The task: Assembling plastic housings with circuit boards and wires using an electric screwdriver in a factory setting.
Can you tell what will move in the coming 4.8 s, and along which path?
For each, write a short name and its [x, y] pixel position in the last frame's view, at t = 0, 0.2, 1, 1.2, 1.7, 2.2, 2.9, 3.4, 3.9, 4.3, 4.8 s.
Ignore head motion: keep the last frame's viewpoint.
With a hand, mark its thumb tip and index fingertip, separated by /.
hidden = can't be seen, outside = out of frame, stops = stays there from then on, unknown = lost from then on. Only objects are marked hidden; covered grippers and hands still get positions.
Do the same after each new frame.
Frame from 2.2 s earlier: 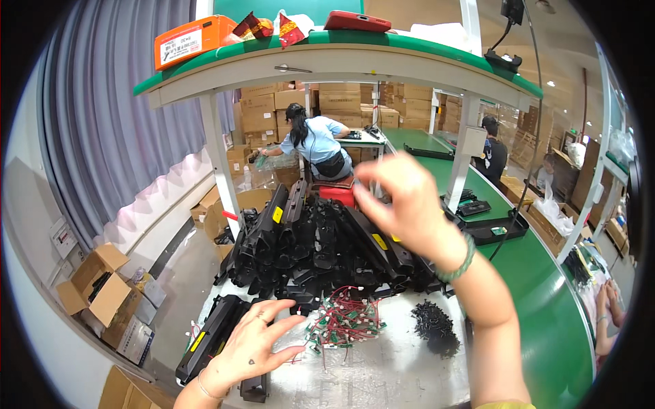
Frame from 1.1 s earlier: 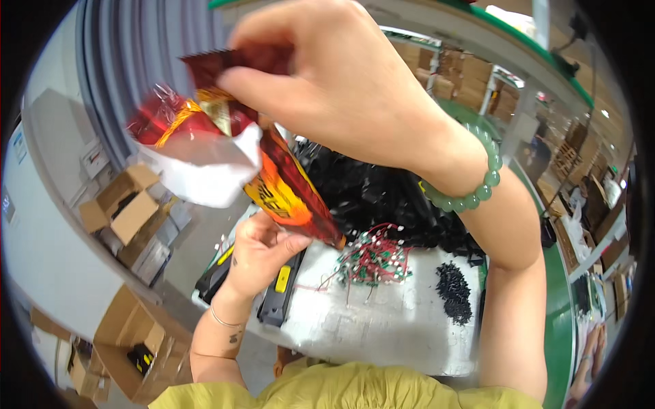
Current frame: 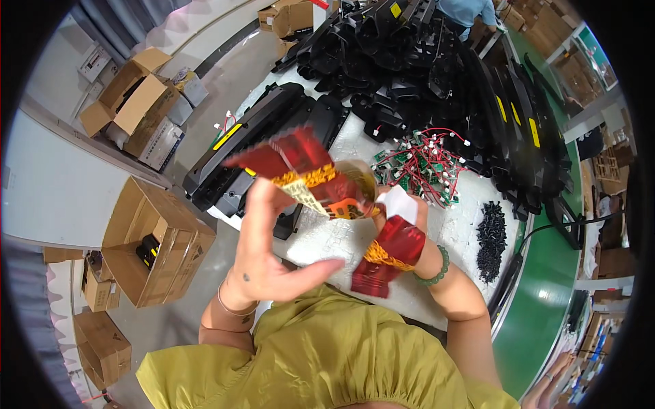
ice cream bar in red and orange wrapper: [348, 194] [340, 215] [342, 243] [337, 236] [380, 319] [398, 344] [398, 325] [399, 316] [382, 292] [361, 194] [344, 192]
left hand: [337, 255]/[296, 163] [345, 270]/[271, 143] [352, 247]/[353, 203] [357, 246]/[364, 203] [369, 279]/[390, 255] [395, 309]/[404, 324] [397, 298]/[408, 316] [400, 306]/[411, 320] [385, 274]/[395, 253] [353, 208]/[353, 168] [349, 172]/[358, 168]
right hand: [356, 217]/[355, 192] [365, 215]/[358, 190] [374, 218]/[370, 198] [369, 225]/[367, 207] [380, 270]/[375, 244] [406, 318]/[381, 281] [394, 284]/[381, 249] [402, 282]/[386, 244] [391, 244]/[385, 222] [385, 204]/[387, 193] [365, 210]/[372, 162]

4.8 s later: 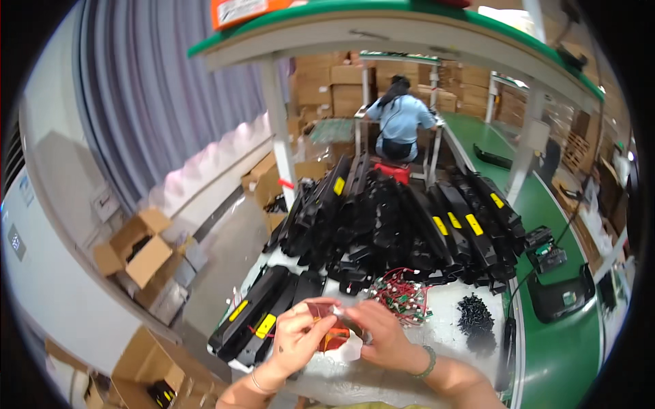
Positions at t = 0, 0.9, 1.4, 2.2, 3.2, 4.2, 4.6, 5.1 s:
ice cream bar in red and orange wrapper: [333, 329] outside hidden hidden hidden hidden hidden hidden
long black plastic housing: hidden hidden hidden [426, 221] [356, 335] [404, 358] [395, 364] [421, 350]
long black plastic housing: hidden hidden hidden [433, 226] [374, 327] [419, 392] [395, 384] [400, 376]
left hand: [330, 316]/[336, 312] [310, 340]/[308, 319] [315, 329]/[313, 351] [386, 392]/[409, 396] [377, 358]/[383, 339] [404, 352]/[410, 335] [383, 386]/[405, 366] [404, 360]/[426, 339]
right hand: [351, 339]/[347, 305] outside unknown

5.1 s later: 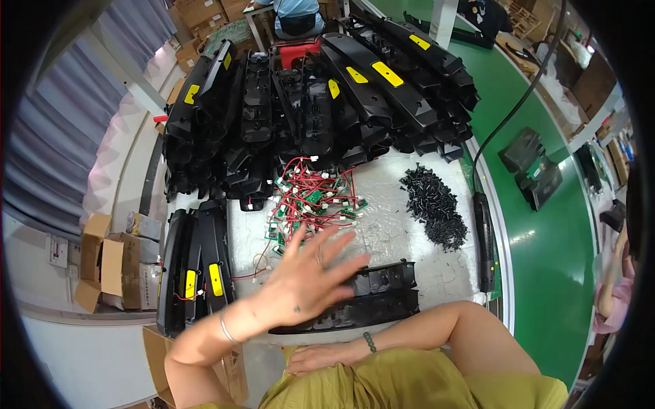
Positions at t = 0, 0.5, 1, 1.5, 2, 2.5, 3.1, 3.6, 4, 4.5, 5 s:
long black plastic housing: [350, 312] [350, 312] [350, 312] [350, 312] [350, 312] [350, 312] [350, 312] [350, 312] [350, 312] [343, 276] [344, 277]
long black plastic housing: hidden [395, 52] [395, 52] [391, 60] [384, 55] [364, 24] [351, 329] [365, 305] stops
long black plastic housing: hidden [390, 55] [390, 55] [386, 62] [379, 56] [350, 30] [350, 346] [361, 330] [358, 328] [356, 335] [359, 335]
left hand: [344, 286]/[361, 254] [329, 62]/[335, 52] [351, 34]/[356, 22] [384, 25]/[362, 29] [360, 31]/[347, 33] [347, 5]/[345, 14] [319, 348]/[321, 341] [331, 325]/[338, 317] [331, 323]/[338, 307] [332, 334]/[340, 314] [339, 336]/[347, 309]
right hand: [305, 377]/[288, 374] [316, 356]/[291, 356] [311, 311]/[287, 310] [319, 302]/[295, 302] [316, 300]/[294, 302] [316, 315]/[295, 319] [313, 370]/[292, 367] [334, 370]/[313, 360] [324, 366]/[304, 360] [331, 374]/[314, 368] [339, 374]/[324, 367]

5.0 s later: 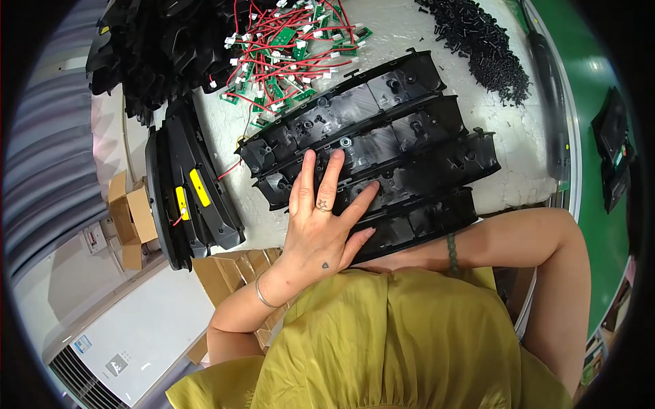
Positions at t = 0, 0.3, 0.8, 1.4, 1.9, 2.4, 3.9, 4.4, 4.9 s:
long black plastic housing: [394, 179] [391, 175] [365, 175] stops
long black plastic housing: [389, 230] [380, 223] [376, 215] stops
left hand: [364, 230]/[371, 191] [356, 219]/[371, 181] [356, 218]/[373, 186] [363, 215]/[377, 198] [351, 215]/[368, 201] [348, 215]/[364, 201] [410, 15]/[414, 8] [320, 75]/[314, 61] [299, 123]/[295, 115]
right hand: [374, 272]/[356, 264] [354, 273]/[335, 264] [357, 263]/[350, 251] [353, 278]/[339, 271] [348, 263]/[337, 249] [376, 276]/[349, 265] [542, 75]/[551, 66] [548, 73]/[555, 66] [541, 71]/[551, 63]

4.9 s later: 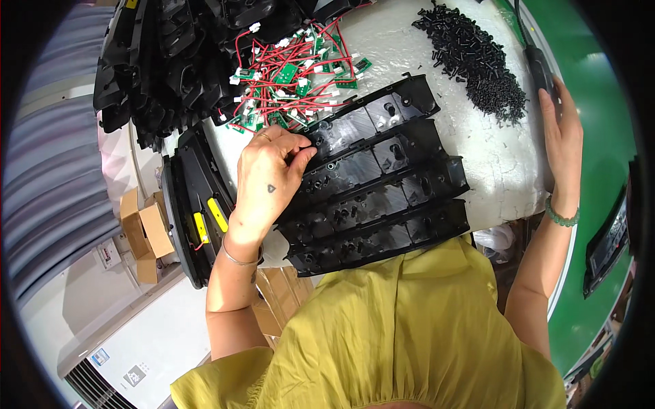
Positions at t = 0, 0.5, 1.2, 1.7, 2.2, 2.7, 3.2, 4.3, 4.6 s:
left hand: [310, 154]/[306, 146] [327, 118]/[328, 109] [403, 30]/[404, 23] [323, 147]/[323, 135] [317, 189]/[310, 180] [316, 192]/[309, 185] [416, 35]/[411, 25] [345, 224]/[342, 211] [344, 223]/[345, 216]
right hand: [543, 89]/[553, 78] [537, 90]/[550, 75] [531, 90]/[549, 75] [539, 85]/[552, 72] [535, 85]/[551, 69] [537, 89]/[552, 74] [530, 93]/[548, 74] [539, 95]/[555, 79] [540, 95]/[556, 78]

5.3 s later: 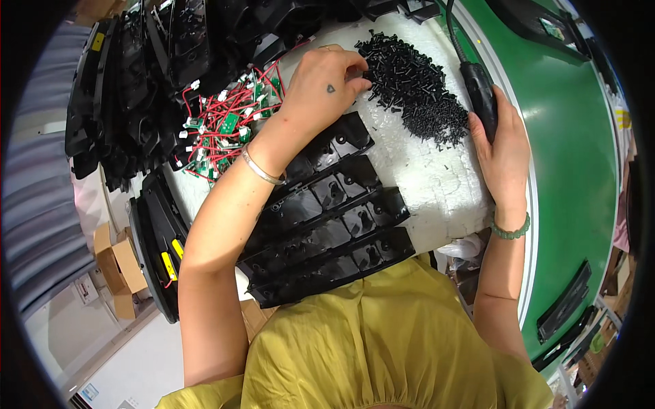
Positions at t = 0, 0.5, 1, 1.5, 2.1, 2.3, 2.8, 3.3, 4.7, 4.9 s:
black electric screwdriver: [483, 108] [483, 108] [483, 108] [483, 108] [498, 109] [506, 130] [545, 194] [496, 316] [406, 385] [433, 408]
left hand: [363, 80]/[362, 68] [308, 160]/[316, 144] [311, 273]/[304, 267] [313, 275]/[307, 270] [315, 281]/[310, 278] [320, 287]/[310, 280] [322, 290]/[315, 241] [380, 213]/[394, 196] [374, 176]/[371, 154] [305, 96]/[306, 98]
right hand: [475, 115]/[497, 87] [483, 104]/[503, 82] [478, 84]/[492, 64] [478, 86]/[496, 65] [486, 98]/[504, 77] [493, 118]/[507, 110] [576, 139]/[577, 90] unknown

